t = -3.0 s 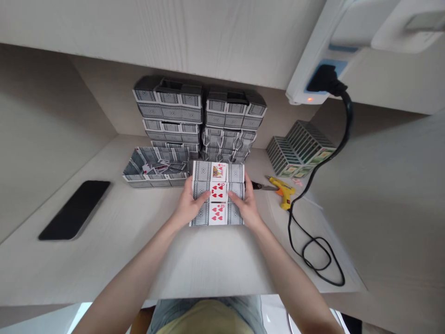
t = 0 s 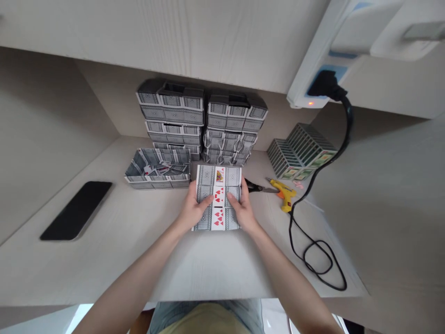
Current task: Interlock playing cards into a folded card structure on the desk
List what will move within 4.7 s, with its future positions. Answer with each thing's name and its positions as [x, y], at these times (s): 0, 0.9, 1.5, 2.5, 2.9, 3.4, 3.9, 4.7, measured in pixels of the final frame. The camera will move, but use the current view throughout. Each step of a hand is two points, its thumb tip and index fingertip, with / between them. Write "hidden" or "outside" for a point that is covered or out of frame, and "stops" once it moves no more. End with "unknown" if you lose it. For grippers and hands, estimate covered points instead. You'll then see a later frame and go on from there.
interlocked playing card panel: [218, 198] [217, 197] [216, 196] [207, 188] [208, 190] [220, 203] [217, 206] [218, 201]
left hand: [213, 195]/[205, 181] [214, 195]/[207, 182] [213, 194]/[206, 181] [204, 189]/[193, 176] [204, 188]/[196, 178] [215, 196]/[205, 174] [212, 195]/[205, 175] [209, 192]/[207, 184]
right hand: [231, 194]/[241, 174] [233, 191]/[232, 179] [230, 192]/[225, 195] [216, 205]/[216, 199] [216, 208]/[216, 201] [239, 192]/[245, 178] [231, 197]/[241, 180] [240, 190]/[235, 179]

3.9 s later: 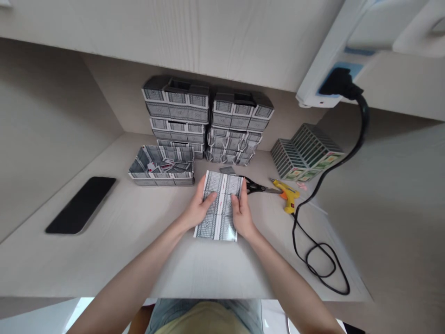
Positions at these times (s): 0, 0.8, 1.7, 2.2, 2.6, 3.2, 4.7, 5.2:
interlocked playing card panel: [220, 205] [221, 200] [217, 209] [212, 196] [226, 190] [222, 190] [220, 198] [221, 199]
left hand: [215, 193]/[209, 174] [213, 191]/[210, 182] unknown
right hand: [234, 196]/[245, 180] [243, 189]/[238, 178] [230, 197]/[224, 194] [240, 191]/[229, 192] [232, 198]/[232, 185] [227, 205]/[225, 198] [237, 194]/[245, 178] [235, 194]/[243, 179]

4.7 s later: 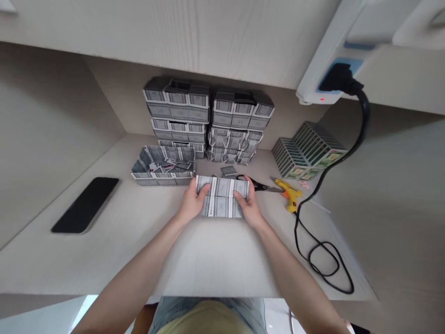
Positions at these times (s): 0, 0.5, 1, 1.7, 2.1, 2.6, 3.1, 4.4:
interlocked playing card panel: [222, 197] [222, 198] [222, 199] [222, 198] [227, 190] [222, 190] [199, 184] [221, 206]
left hand: [208, 185]/[206, 179] [207, 187]/[204, 185] [204, 186]/[204, 188] [202, 185]/[201, 192] [198, 178]/[207, 177] [212, 190]/[213, 176] [186, 175]/[212, 173] [216, 194]/[212, 187]
right hand: [238, 192]/[246, 176] [236, 193]/[245, 178] [237, 194]/[242, 182] [241, 190]/[244, 180] [248, 189]/[250, 182] [234, 200]/[227, 190] [225, 209]/[225, 185] [230, 198]/[232, 193]

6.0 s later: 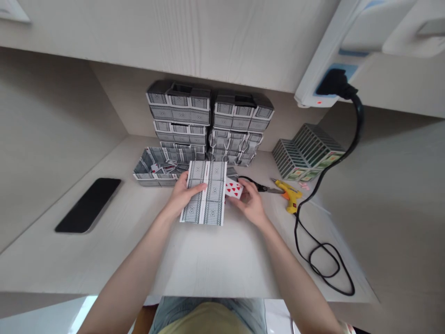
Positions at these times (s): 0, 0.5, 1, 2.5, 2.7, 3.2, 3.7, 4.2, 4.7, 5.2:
interlocked playing card panel: [204, 192] [206, 194] [207, 197] [204, 202] [203, 206] [205, 207] [208, 212] [206, 214] [210, 215] [203, 207]
red hearts playing card: [233, 188] [242, 180] [246, 179] [238, 188] [237, 192] [238, 191] [239, 194] [236, 195] [235, 197] [227, 184]
left hand: [206, 185]/[199, 175] [207, 187]/[200, 176] [209, 189]/[204, 178] [207, 187]/[203, 179] [208, 188]/[205, 181] [209, 192]/[204, 184] [211, 195]/[211, 192] [211, 196]/[210, 192] [214, 197]/[212, 194] [205, 188]/[204, 185]
right hand: [232, 199]/[237, 181] [241, 193]/[251, 177] [244, 192]/[254, 176] [238, 201]/[242, 182] [237, 204]/[240, 185] [240, 196]/[241, 182] [240, 195]/[243, 190] [238, 196]/[241, 193] [232, 197]/[237, 195] [229, 198]/[232, 190]

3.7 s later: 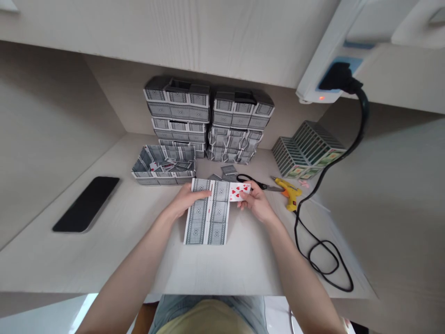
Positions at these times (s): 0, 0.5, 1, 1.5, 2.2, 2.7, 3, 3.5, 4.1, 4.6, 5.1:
interlocked playing card panel: [208, 211] [205, 212] [210, 214] [203, 205] [195, 199] [192, 196] [193, 197] [193, 199] [195, 199] [207, 191] [206, 193]
red hearts playing card: [239, 192] [236, 193] [235, 195] [226, 183] [216, 172] [211, 169] [212, 170] [215, 174] [217, 174] [230, 168] [230, 171]
red hearts playing card: hidden hidden hidden hidden [225, 192] [228, 187] [227, 187] [225, 193] [225, 193] [237, 188] [236, 191]
left hand: [211, 194]/[211, 191] [211, 194]/[209, 191] [214, 195]/[212, 193] [204, 186]/[204, 183] [193, 180]/[193, 176] [189, 178]/[189, 173] [190, 178]/[189, 174] [191, 178]/[190, 175] [194, 178]/[193, 175] [205, 186]/[207, 180] [207, 191]/[205, 183]
right hand: [240, 193]/[243, 188] [238, 195]/[241, 191] [232, 196]/[237, 193] [229, 196]/[231, 189] [229, 202]/[236, 182] [237, 198]/[244, 179] [234, 199]/[243, 181] [234, 203]/[239, 185] [233, 203]/[238, 181] [237, 192]/[238, 189] [236, 194]/[236, 193]

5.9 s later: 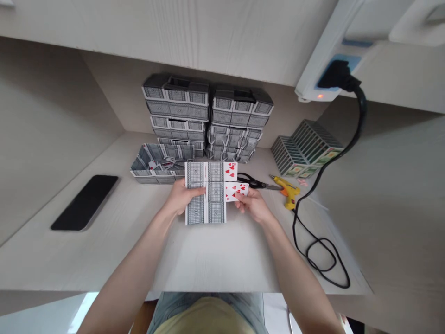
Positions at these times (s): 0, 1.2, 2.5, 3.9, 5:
interlocked playing card panel: [205, 192] [208, 197] [183, 180] [184, 178] [191, 185]
red hearts playing card: [229, 172] [234, 179] [204, 153] [204, 151] [214, 162]
red hearts playing card: [236, 191] [234, 197] [209, 172] [209, 170] [216, 180]
red hearts playing card: hidden hidden [212, 203] [227, 191] [224, 200]
left hand: [208, 192]/[204, 183] [212, 195]/[209, 188] [185, 179]/[182, 169] [186, 178]/[183, 169] [194, 180]/[189, 171]
right hand: [236, 195]/[238, 199] [231, 201]/[236, 208] [211, 217]/[215, 188] [222, 203]/[231, 183] [222, 212]/[222, 191]

